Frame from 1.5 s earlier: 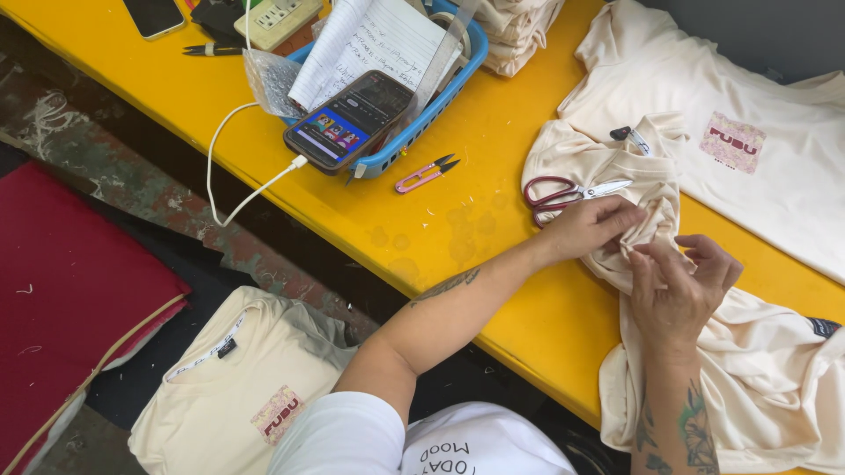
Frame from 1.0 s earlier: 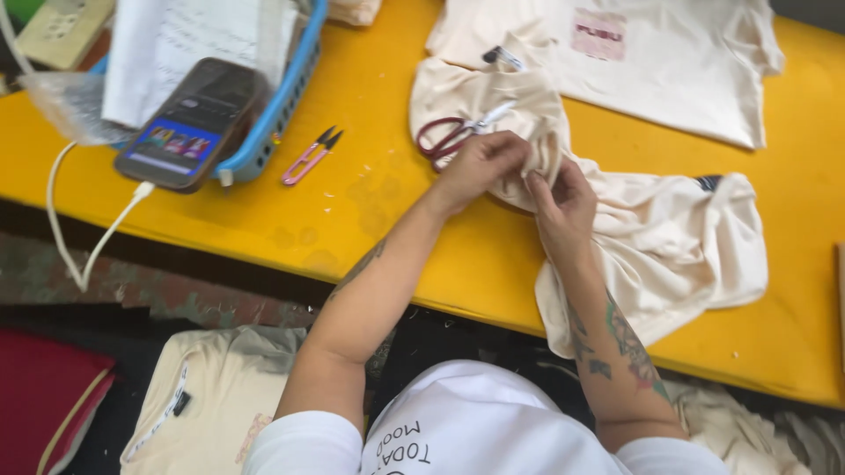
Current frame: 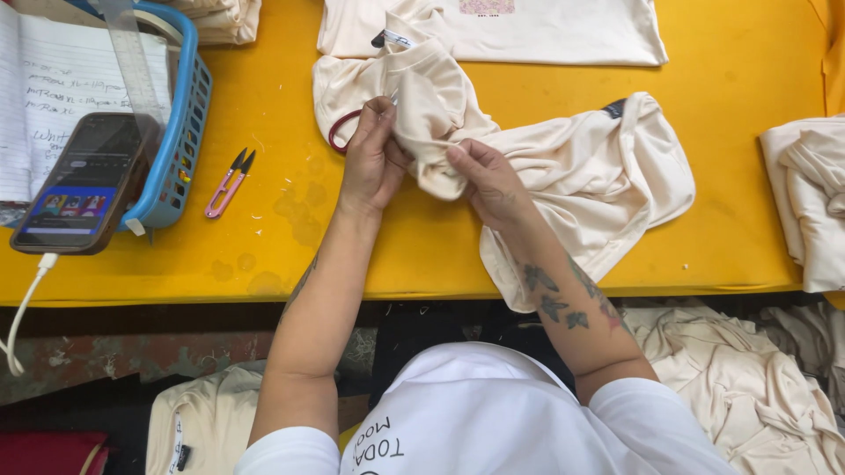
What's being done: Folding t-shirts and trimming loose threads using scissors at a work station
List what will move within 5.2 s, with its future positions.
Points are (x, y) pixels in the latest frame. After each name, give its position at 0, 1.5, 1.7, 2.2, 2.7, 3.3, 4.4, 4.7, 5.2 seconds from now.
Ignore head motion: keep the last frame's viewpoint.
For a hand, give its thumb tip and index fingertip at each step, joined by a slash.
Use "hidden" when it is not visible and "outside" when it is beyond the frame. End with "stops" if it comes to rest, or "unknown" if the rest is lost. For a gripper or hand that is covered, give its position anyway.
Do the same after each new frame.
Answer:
cream t-shirt: (508, 158) (527, 155) (533, 158) (543, 158) stops
red-handled scissors: (349, 127) (349, 127) (371, 115) (342, 128) (412, 144) (413, 144) (414, 151) (420, 150) (422, 152)
left hand: (387, 111)/(384, 107) (388, 119)/(390, 111) (344, 125)/(344, 111) (347, 144)/(326, 135) (383, 169)/(400, 122) (386, 162)/(403, 124) (388, 182)/(403, 138) (397, 182)/(410, 138) (397, 186)/(409, 144)
right hand: (448, 152)/(450, 163) (512, 122)/(519, 107) (510, 122)/(515, 107) (502, 126)/(505, 114) (486, 137)/(495, 115) (477, 135)/(486, 117) (489, 135)/(496, 115) stops

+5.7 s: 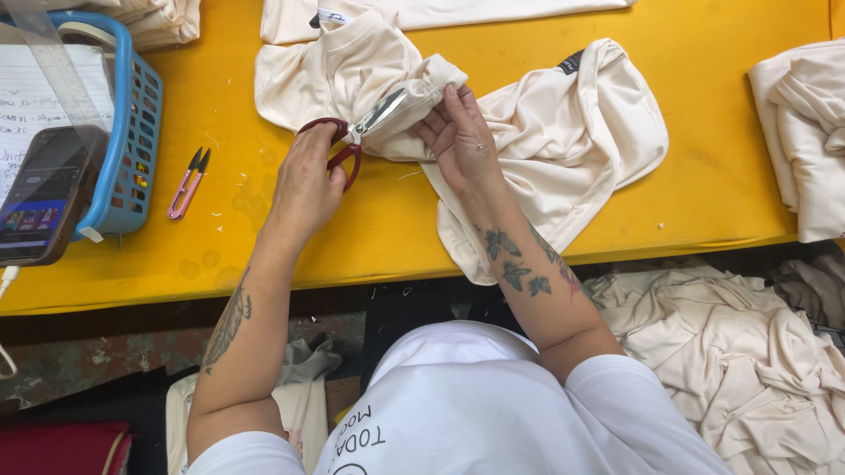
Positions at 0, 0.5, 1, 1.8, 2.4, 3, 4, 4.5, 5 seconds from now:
cream t-shirt: (488, 127) (486, 126) (482, 127) (482, 126) (488, 125) (470, 140) (344, 289) (404, 263) (478, 137)
red-handled scissors: (351, 132) (348, 130) (345, 131) (346, 133) (308, 119) (213, 170) stops
left hand: (334, 169)/(336, 126) (329, 166)/(332, 119) (321, 154)/(323, 120) (322, 161)/(325, 117) (304, 149)/(292, 120) (323, 130)/(293, 104) (227, 272)/(241, 254) unknown
right hand: (449, 89)/(444, 82) (425, 104)/(430, 84) (414, 115)/(421, 94) (418, 110)/(422, 94) (448, 89)/(445, 86) (459, 99)/(470, 77) (510, 411)/(483, 405) outside (709, 120)/(758, 60)

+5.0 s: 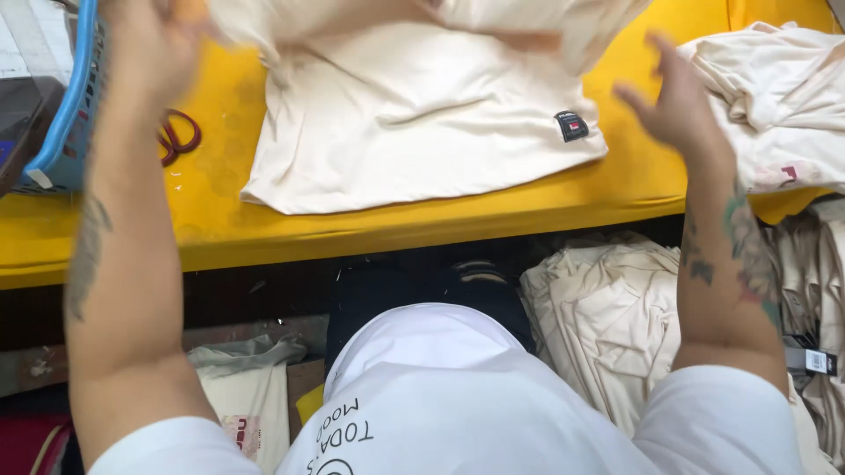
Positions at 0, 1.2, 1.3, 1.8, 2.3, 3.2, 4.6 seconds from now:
cream t-shirt: (422, 99) (398, 3) (400, 19) (411, 102) (407, 115) (405, 114) (428, 110)
red-handled scissors: (176, 133) (176, 133) (176, 133) (176, 133) (176, 133) (188, 56) (269, 76)
left hand: (202, 18)/outside outside (105, 23)/(126, 21) (205, 173)/(218, 169) (170, 164)/(177, 156) (185, 89)/(181, 84) (265, 101)/(251, 94)
right hand: (619, 87)/(652, 36) (669, 39)/(663, 30) (685, 49)/(677, 40) (599, 132)/(601, 132) (588, 117)/(591, 117) (574, 122)/(578, 123) (600, 136)/(606, 147)

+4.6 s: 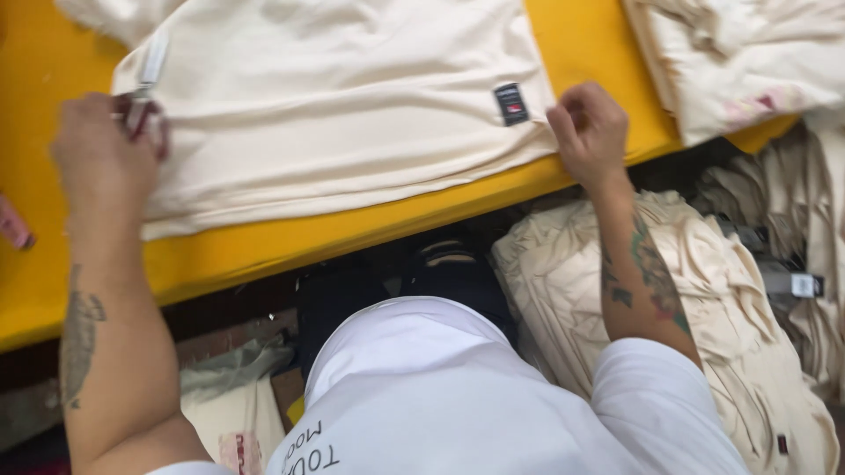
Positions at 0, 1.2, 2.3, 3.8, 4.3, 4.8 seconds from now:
cream t-shirt: (343, 106) (304, 61) (298, 62) (303, 69) (287, 77) (302, 76)
red-handled scissors: (143, 99) (23, 171) stops
left hand: (154, 126)/(135, 120) (38, 156)/(27, 155) (33, 145)/(34, 128) (336, 181)/(332, 170) (221, 227)/(218, 224) (263, 226)/(232, 192)
right hand: (551, 105)/(561, 113) (566, 34)/(547, 1) (475, 106)/(472, 93) (393, 111)/(357, 118) (352, 80)/(314, 87) (348, 99)/(329, 103)

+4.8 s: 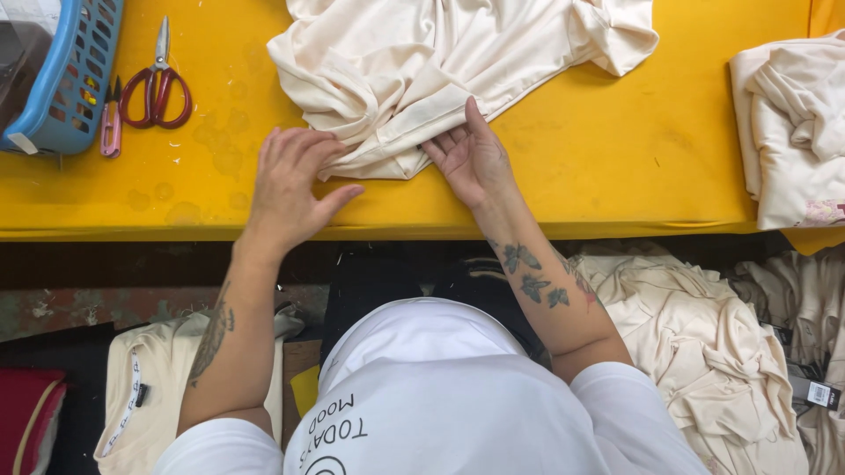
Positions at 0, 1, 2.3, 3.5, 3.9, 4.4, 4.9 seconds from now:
cream t-shirt: (442, 66) (433, 65) (431, 73) stops
red-handled scissors: (158, 82) (158, 82) (297, 171) (305, 178) (302, 176) (305, 174) (316, 170)
left hand: (360, 189)/(345, 150) (322, 181)/(316, 177) (282, 203)/(288, 154) (283, 211)/(292, 166) (276, 206)/(287, 166) (284, 202)/(293, 160) (293, 199)/(304, 160)
right hand: (472, 98)/(447, 97) (485, 75)/(461, 69) (369, 155)/(376, 136) (361, 160)/(365, 145) (361, 160)/(365, 145) (367, 149)/(373, 134) (366, 152)/(370, 135)

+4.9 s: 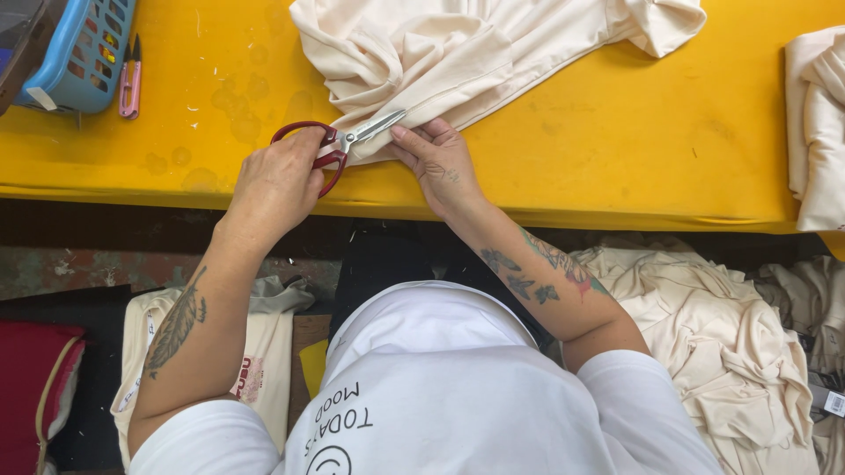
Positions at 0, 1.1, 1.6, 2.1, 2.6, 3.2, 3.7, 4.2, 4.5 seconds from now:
red-handled scissors: (335, 145) (354, 130) (353, 134) (361, 123) (363, 122) (359, 120) (376, 129) (374, 127) (346, 114)
left hand: (312, 174)/(324, 134) (333, 164)/(341, 118) (330, 164)/(340, 122) (340, 158)/(348, 110) (337, 154)/(350, 112) (338, 154)/(345, 110) (356, 164)/(365, 115) (351, 163)/(357, 121) (332, 152)/(333, 112)
right hand: (388, 129)/(394, 112) (403, 126)/(409, 108) (430, 100)/(433, 86) (418, 112)/(424, 96) (415, 113)/(422, 98) (465, 100)/(459, 83) (429, 116)/(434, 92) (425, 113)/(430, 91) (429, 101)/(434, 81)

